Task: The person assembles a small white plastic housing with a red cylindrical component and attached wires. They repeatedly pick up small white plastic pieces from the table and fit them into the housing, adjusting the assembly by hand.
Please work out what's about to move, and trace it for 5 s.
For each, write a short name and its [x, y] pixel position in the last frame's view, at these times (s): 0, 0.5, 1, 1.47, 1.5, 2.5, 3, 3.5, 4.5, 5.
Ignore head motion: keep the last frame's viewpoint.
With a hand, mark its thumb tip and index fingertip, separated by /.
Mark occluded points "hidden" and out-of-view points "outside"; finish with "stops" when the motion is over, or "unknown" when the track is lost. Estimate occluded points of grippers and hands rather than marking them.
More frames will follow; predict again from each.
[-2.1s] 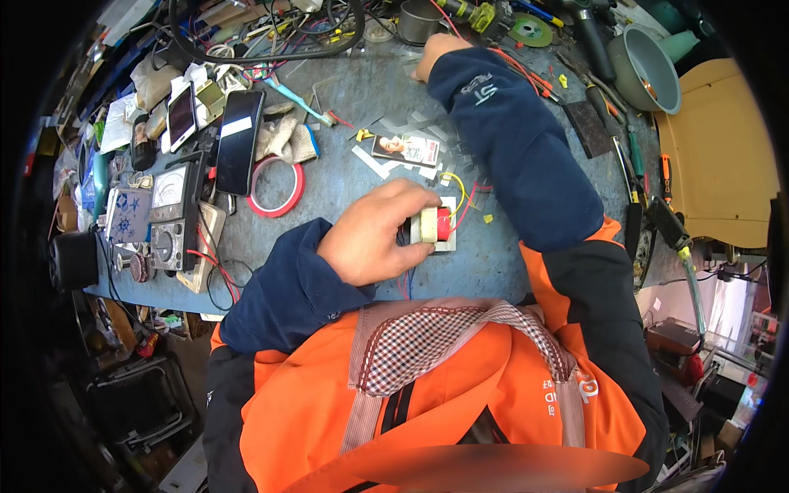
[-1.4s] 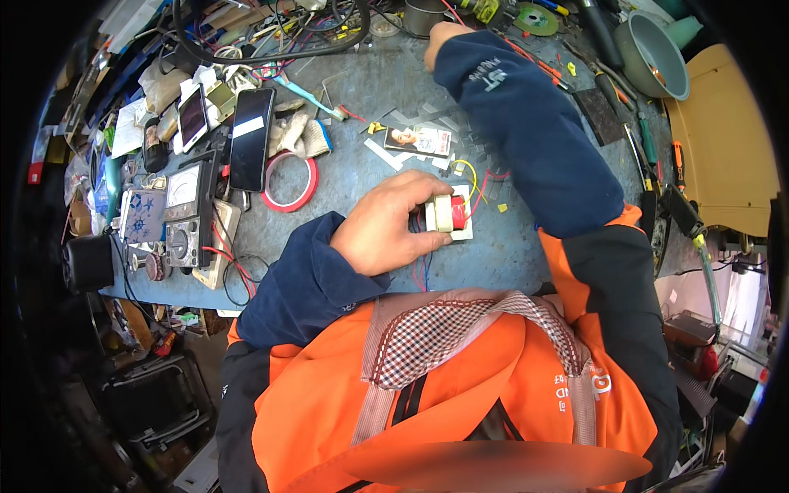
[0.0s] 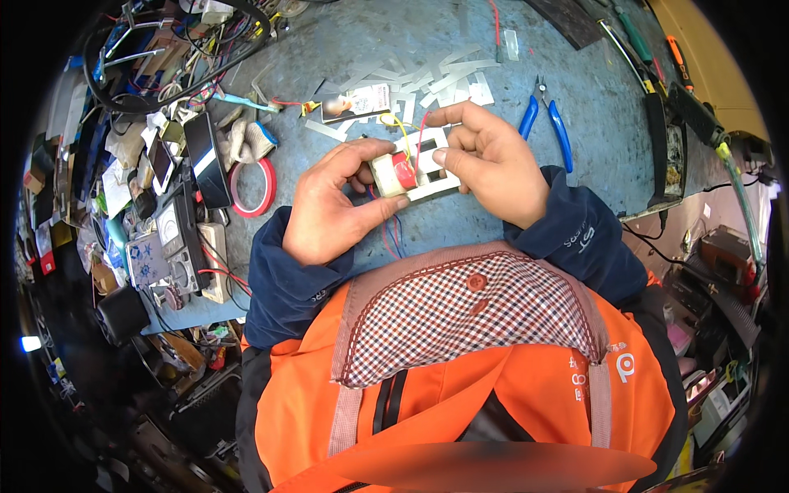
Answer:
small transformer with red coil and wires: [396, 174] [403, 171] [401, 179] [403, 180] [403, 180] [402, 179] [404, 175] [414, 169] [406, 176] [404, 178]
E-shaped metal plate: hidden hidden hidden hidden hidden [310, 41] [347, 187] [385, 180] hidden hidden
left hand: [398, 204]/[391, 151] [397, 207]/[388, 147] [369, 188]/[367, 125] [330, 30]/[313, 22] [330, 31]/[314, 23] [302, 52]/[286, 37] [330, 175]/[337, 176] [380, 179]/[378, 177] [408, 208]/[391, 148] [406, 210]/[394, 151]
right hand: [437, 157]/[423, 125] [426, 175]/[416, 142] [423, 205]/[403, 151] [422, 206]/[399, 147] [422, 207]/[400, 148] [424, 206]/[402, 151] [427, 203]/[399, 144] [435, 199]/[407, 139] [449, 61]/[439, 48] [401, 34]/[382, 11]

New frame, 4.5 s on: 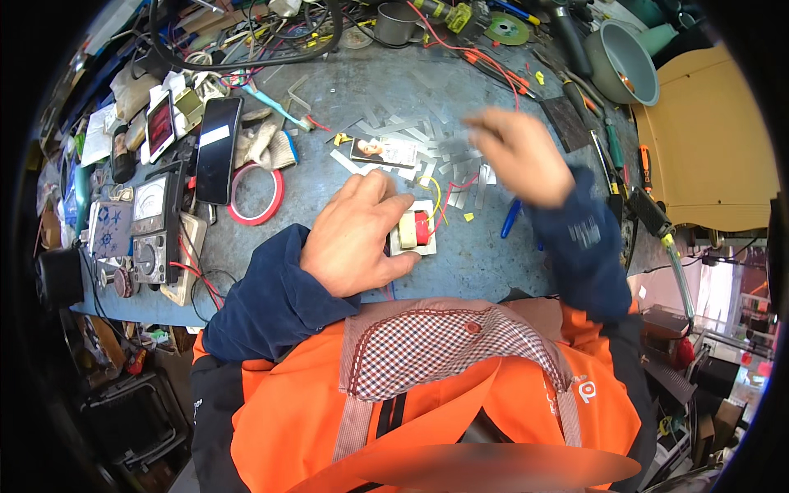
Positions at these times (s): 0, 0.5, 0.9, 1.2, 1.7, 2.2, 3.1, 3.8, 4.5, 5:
E-shaped metal plate: hidden hidden [438, 88] [500, 124] [499, 236] [447, 228] [435, 223] hidden hidden hidden
left hand: [408, 257]/[406, 200] [407, 258]/[410, 204] [407, 258]/[410, 202] [407, 258]/[410, 203] [399, 256]/[404, 199] [400, 258]/[405, 199] [401, 258]/[407, 197] [400, 262]/[410, 197] [433, 128]/[411, 85] [420, 118]/[424, 95]
right hand: [474, 141]/[466, 126] [432, 101]/[424, 75] [437, 95]/[443, 76] [492, 133]/[484, 100] [498, 233]/[495, 224] [458, 227]/[456, 198] [445, 226]/[436, 189] [424, 255]/[414, 196] [416, 259]/[402, 197] [413, 256]/[401, 192]

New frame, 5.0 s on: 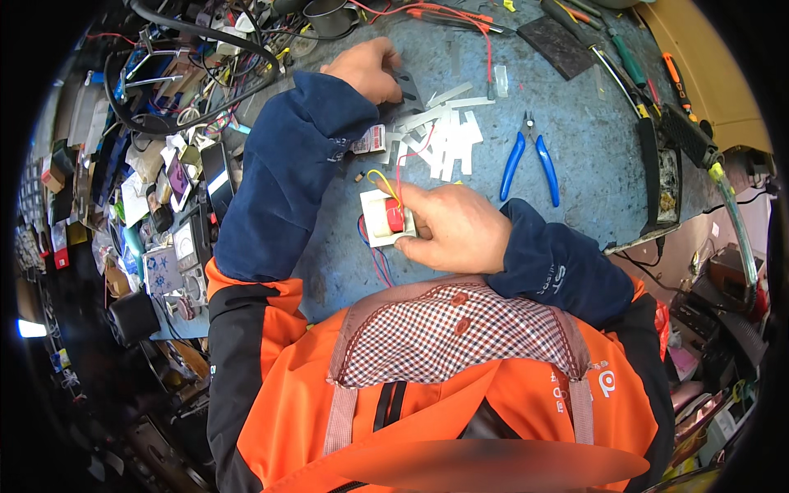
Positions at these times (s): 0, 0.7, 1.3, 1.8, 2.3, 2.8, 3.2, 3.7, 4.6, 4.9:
small transformer with red coil and wires: [387, 216] [389, 207] [395, 183] [398, 184] [392, 189] [396, 187] [393, 195] [393, 202] [394, 209] [394, 211]
small box printed with a portrait: [367, 139] [367, 139] [367, 139] [367, 139] [367, 139] [367, 139] [367, 139] [351, 141] [325, 96] [316, 104]
E-shaped metal plate: [404, 90] [302, 206] [362, 199] [372, 194] hidden hidden hidden hidden hidden hidden
left hand: [394, 94]/[393, 69] [290, 203]/[302, 191] [354, 196]/[337, 182] [367, 189]/[352, 173] [363, 192]/[354, 160] [386, 197]/[379, 170] [403, 227]/[379, 178] [402, 229]/[374, 179] [403, 242]/[375, 188] [401, 242]/[375, 189]
right hand: [407, 241]/[379, 180] [405, 231]/[378, 179] [411, 213]/[387, 160] [407, 216]/[385, 163] [408, 221]/[378, 168] [420, 214]/[385, 163] [420, 216]/[385, 170] [381, 134]/[374, 104] [370, 108]/[363, 89] [369, 127]/[381, 98]

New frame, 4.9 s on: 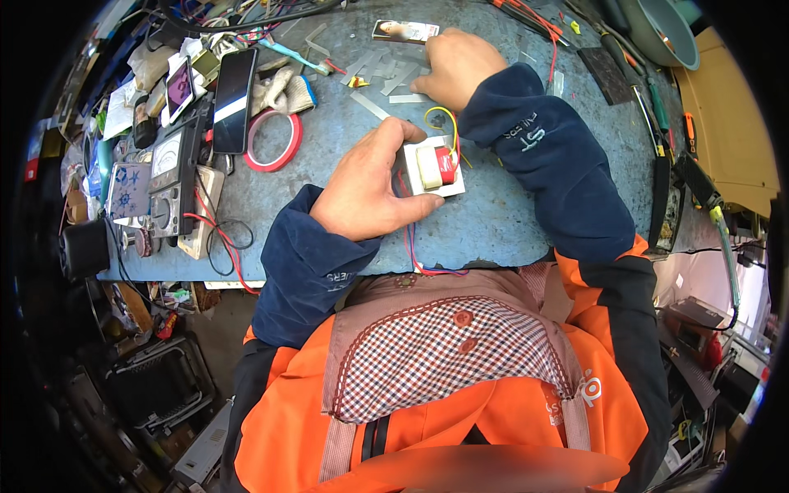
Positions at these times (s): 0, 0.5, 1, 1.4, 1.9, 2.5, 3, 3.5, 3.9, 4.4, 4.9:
small transformer with red coil and wires: [434, 168] [434, 165] [434, 163] [433, 163] [433, 163] [432, 160] [428, 157] [422, 156] stops
E-shaped metal plate: hidden [410, 64] [424, 53] [449, 32] [420, 63] [468, 32] [479, 159] [457, 152] [454, 155] hidden hidden
left hand: [432, 202]/[419, 140] [430, 200]/[417, 139] [431, 198]/[418, 139] [430, 199]/[418, 138] [430, 199]/[417, 137] [432, 196]/[417, 135] [429, 194]/[417, 134] [428, 194]/[417, 134] [427, 196]/[418, 134] [423, 198]/[414, 126] [395, 69]/[396, 42]
right hand: [418, 83]/[438, 61] [419, 56]/[416, 31] [425, 56]/[414, 35] [450, 33]/[451, 12] [434, 73]/[440, 46] [474, 32]/[463, 22] [487, 157]/[476, 132] [464, 153]/[455, 121] [456, 156]/[445, 121] [436, 188]/[429, 125] [431, 187]/[419, 140]

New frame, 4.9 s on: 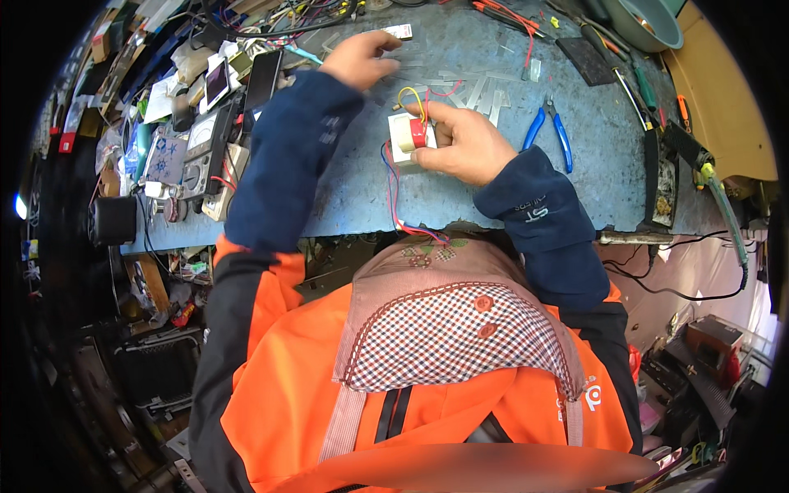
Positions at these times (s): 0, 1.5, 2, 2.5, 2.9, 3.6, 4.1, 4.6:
E-shaped metal plate: hidden hidden hidden hidden hidden [428, 70] [422, 68] [470, 53]
left hand: [395, 68]/[397, 47] [393, 129]/[389, 116] [412, 153]/[412, 108] [414, 157]/[410, 111] [416, 167]/[410, 123] [410, 166]/[407, 125] [413, 172]/[411, 122] [412, 169]/[405, 125]
right hand: [418, 157]/[412, 122] [432, 154]/[420, 109] [436, 146]/[419, 103] [470, 145]/[464, 110] [484, 105]/[479, 73] [441, 79]/[428, 50] [430, 63]/[435, 51] [467, 38]/[464, 27]

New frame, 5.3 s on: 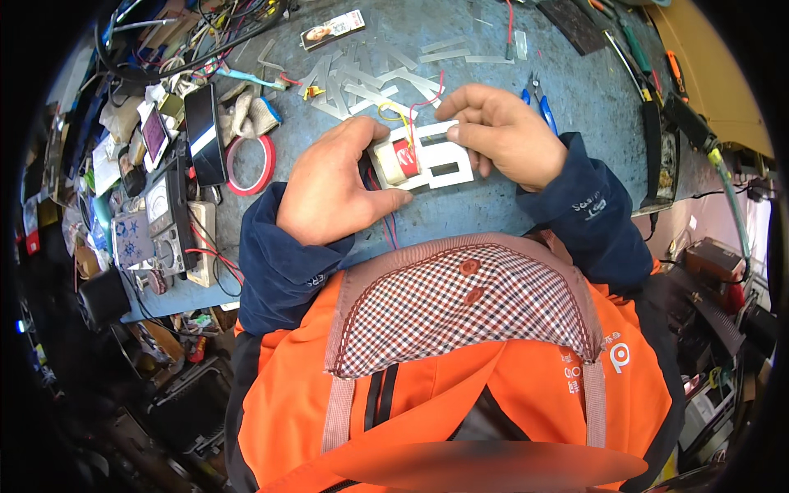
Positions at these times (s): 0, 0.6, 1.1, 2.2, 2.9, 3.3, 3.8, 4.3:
small box printed with a portrait: [333, 30] [333, 30] [333, 30] [326, 3] [291, 37] [291, 37] [291, 37] hidden
E-shaped metal plate: [441, 154] [424, 156] hidden hidden hidden hidden hidden hidden
left hand: [401, 195]/[382, 140] [397, 196]/[379, 135] [406, 207]/[384, 139] [323, 26]/[306, 16] [338, 86]/[342, 64] [406, 94]/[423, 69] [454, 89]/[482, 63] outside
right hand: [450, 131]/[435, 119] [424, 147]/[411, 119] [424, 185]/[402, 132] [420, 194]/[403, 139] [422, 195]/[405, 139] [424, 197]/[406, 142] [418, 192]/[406, 144] [413, 196]/[401, 150]

